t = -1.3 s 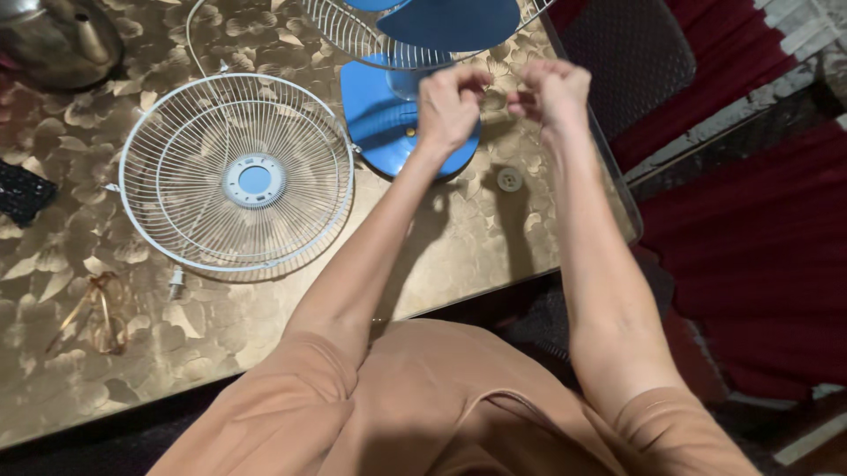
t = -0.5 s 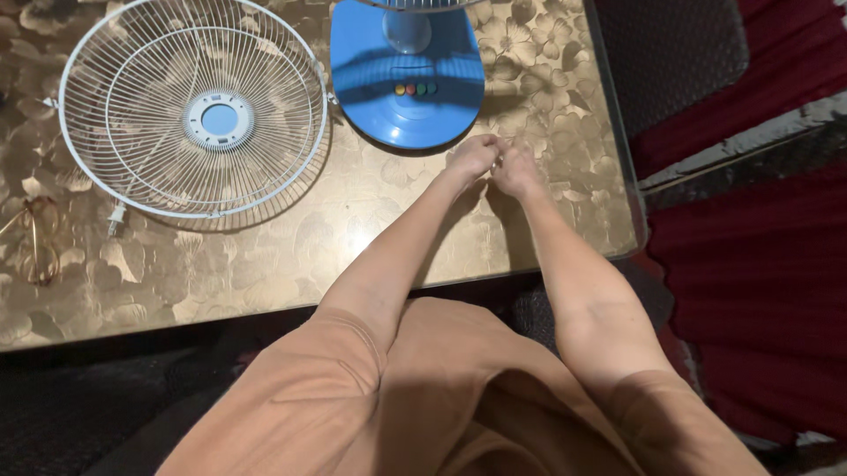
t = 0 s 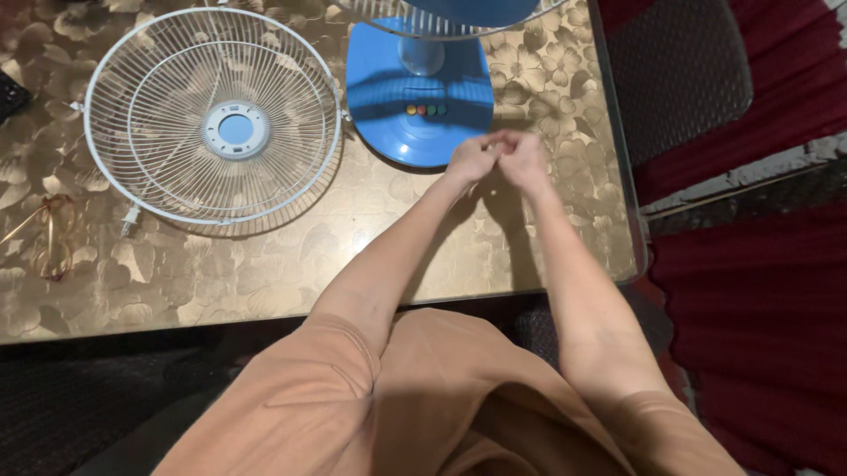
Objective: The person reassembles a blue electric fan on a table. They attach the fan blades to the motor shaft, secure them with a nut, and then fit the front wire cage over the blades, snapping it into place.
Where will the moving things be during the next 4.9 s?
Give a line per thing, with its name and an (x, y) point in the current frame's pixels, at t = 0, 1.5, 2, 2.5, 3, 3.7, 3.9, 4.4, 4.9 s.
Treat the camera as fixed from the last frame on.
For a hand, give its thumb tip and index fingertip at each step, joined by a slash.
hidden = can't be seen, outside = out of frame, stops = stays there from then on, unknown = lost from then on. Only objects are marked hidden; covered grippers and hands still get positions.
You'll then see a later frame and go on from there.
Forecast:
white plastic blade nut: hidden (458, 13) outside outside outside outside outside outside outside
blue fan blades: (463, 9) (463, 9) outside stops
left hand: (499, 148)/(498, 140) (458, 26)/outside outside outside outside stops
right hand: (498, 152)/(494, 143) (476, 37)/(472, 25) outside outside outside outside outside outside outside

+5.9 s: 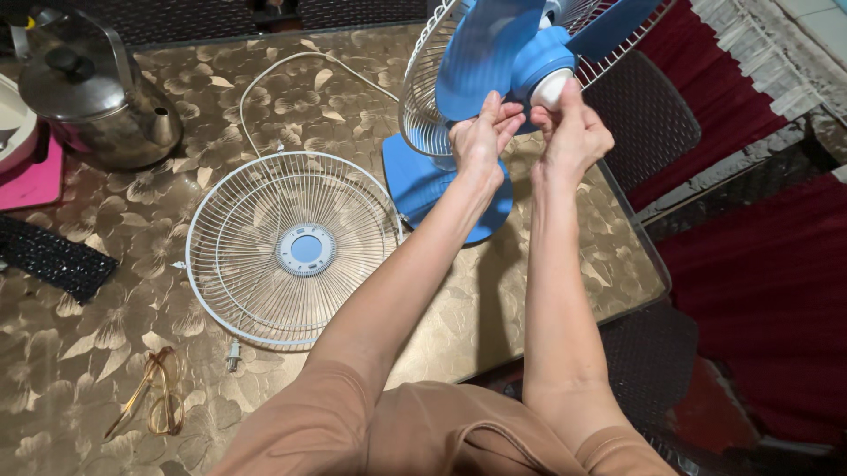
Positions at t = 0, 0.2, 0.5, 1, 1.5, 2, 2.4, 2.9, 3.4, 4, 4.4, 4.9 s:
right hand: (572, 82)/(556, 94) (580, 83)/(560, 94) (553, 93)/(551, 108) (552, 87)/(563, 89) (577, 71)/(563, 93) (574, 75)/(548, 106) (554, 83)/(564, 83) (553, 86)/(558, 83) (539, 98)/(567, 82) (542, 101)/(560, 83) (553, 90)/(555, 96) (552, 84)/(552, 92)

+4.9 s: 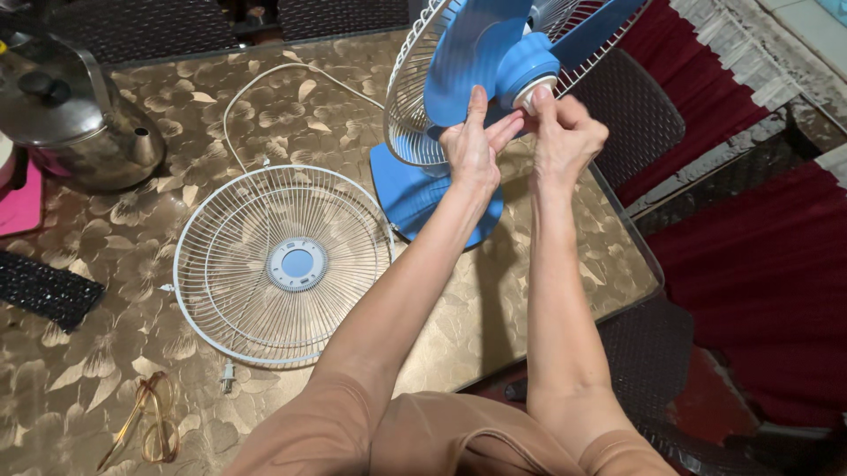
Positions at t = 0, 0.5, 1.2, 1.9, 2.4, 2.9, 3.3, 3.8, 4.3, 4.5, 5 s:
left hand: (477, 90)/(488, 101) (475, 89)/(485, 103) (473, 86)/(482, 106) (464, 84)/(477, 107) (465, 85)/(478, 108) (465, 83)/(478, 106) (465, 83)/(479, 106) (463, 84)/(475, 103) (463, 82)/(477, 101) (462, 81)/(476, 100) (469, 81)/(484, 97)
right hand: (538, 90)/(539, 98) (544, 90)/(544, 89) (524, 100)/(540, 100) (518, 106)/(528, 101) (523, 100)/(537, 95) (535, 87)/(534, 96) (545, 95)/(545, 100) (521, 103)/(542, 88) (519, 96)/(530, 98) (520, 90)/(529, 94) (525, 89)/(525, 106)

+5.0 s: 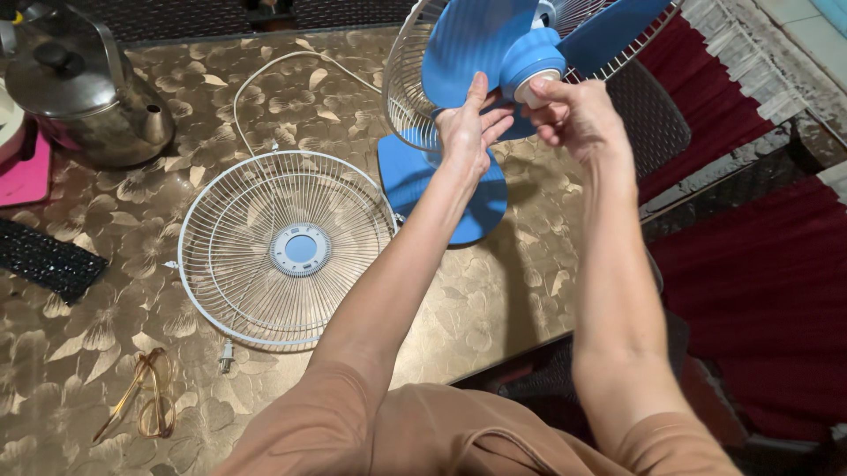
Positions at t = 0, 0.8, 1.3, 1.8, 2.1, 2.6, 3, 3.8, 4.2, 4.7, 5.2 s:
white plastic blade nut: (536, 90) (538, 87) (534, 82) (557, 66) stops
white front wire fan cage: (288, 250) (288, 250) (288, 250) (288, 250) (288, 250) (288, 250) (293, 248) (262, 247) (260, 313) (386, 273) (487, 229)
blue fan blades: (531, 58) (531, 56) (525, 51) (539, 38) stops
left hand: (480, 74)/(493, 92) (481, 75)/(491, 93) (477, 74)/(487, 90) (453, 107)/(455, 101) (386, 176)/(388, 160) (301, 241)/(309, 229) (258, 292)/(229, 263) (307, 264)/(318, 255) (298, 268)/(303, 263) (342, 160)/(367, 178) (430, 125)/(431, 116)
right hand: (536, 83)/(534, 100) (530, 90)/(549, 102) (529, 87)/(553, 93) (511, 132)/(547, 124) (421, 199)/(433, 188) (351, 275)/(346, 253) (383, 273)/(399, 250) (361, 206)/(367, 211) (318, 228)/(331, 214) (510, 170)/(508, 206) (624, 143)/(612, 164)

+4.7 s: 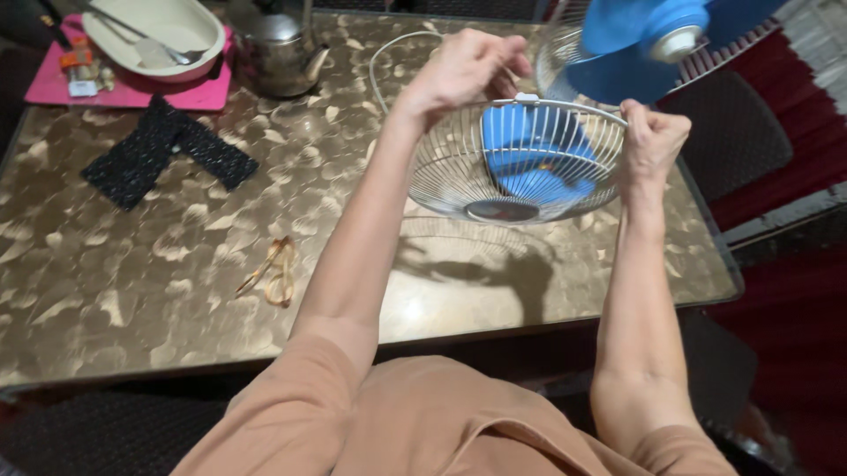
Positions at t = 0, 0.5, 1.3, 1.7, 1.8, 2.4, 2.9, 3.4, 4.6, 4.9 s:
white front wire fan cage: (513, 161) (603, 148) (751, 127) (775, 75) (783, 59) (796, 14) (803, 3) (795, 4) outside outside
left hand: (522, 44)/(526, 73) (583, 41)/(580, 41) (689, 29)/(666, 67) outside outside outside outside outside outside outside
right hand: (629, 103)/(619, 136) (735, 99)/(720, 117) outside outside outside outside outside outside outside/(839, 7) outside/(835, 12)

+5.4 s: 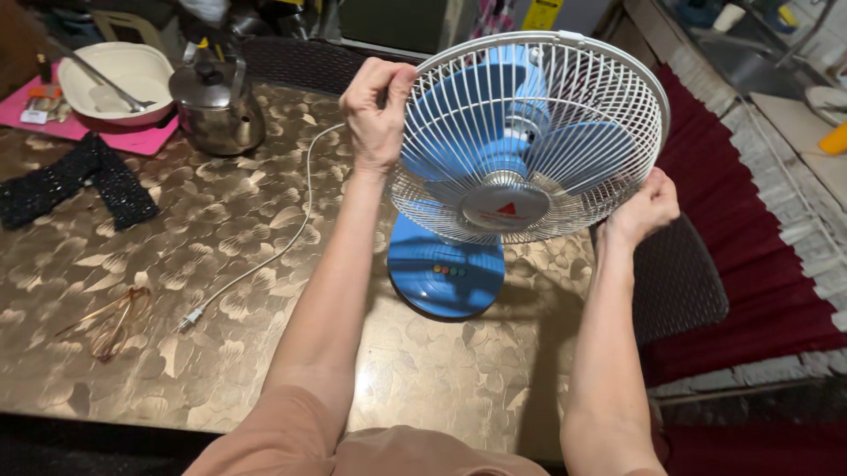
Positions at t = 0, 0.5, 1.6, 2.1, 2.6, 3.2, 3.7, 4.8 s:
white front wire fan cage: (527, 140) (527, 138) (495, 127) (490, 132) (494, 129) stops
left hand: (412, 67)/(409, 73) (414, 63)/(408, 72) (693, 117)/(684, 114) (672, 125)/(675, 118) (660, 134)/(667, 128) (658, 145)/(670, 132) (670, 133)/(669, 131) (664, 135)/(672, 132)
right hand: (661, 172)/(645, 166) (657, 163)/(637, 159) (658, 161)/(633, 166) (655, 166)/(641, 162) (652, 162)/(640, 156) (649, 165)/(636, 165) (650, 170)/(633, 172) (617, 173)/(628, 158)

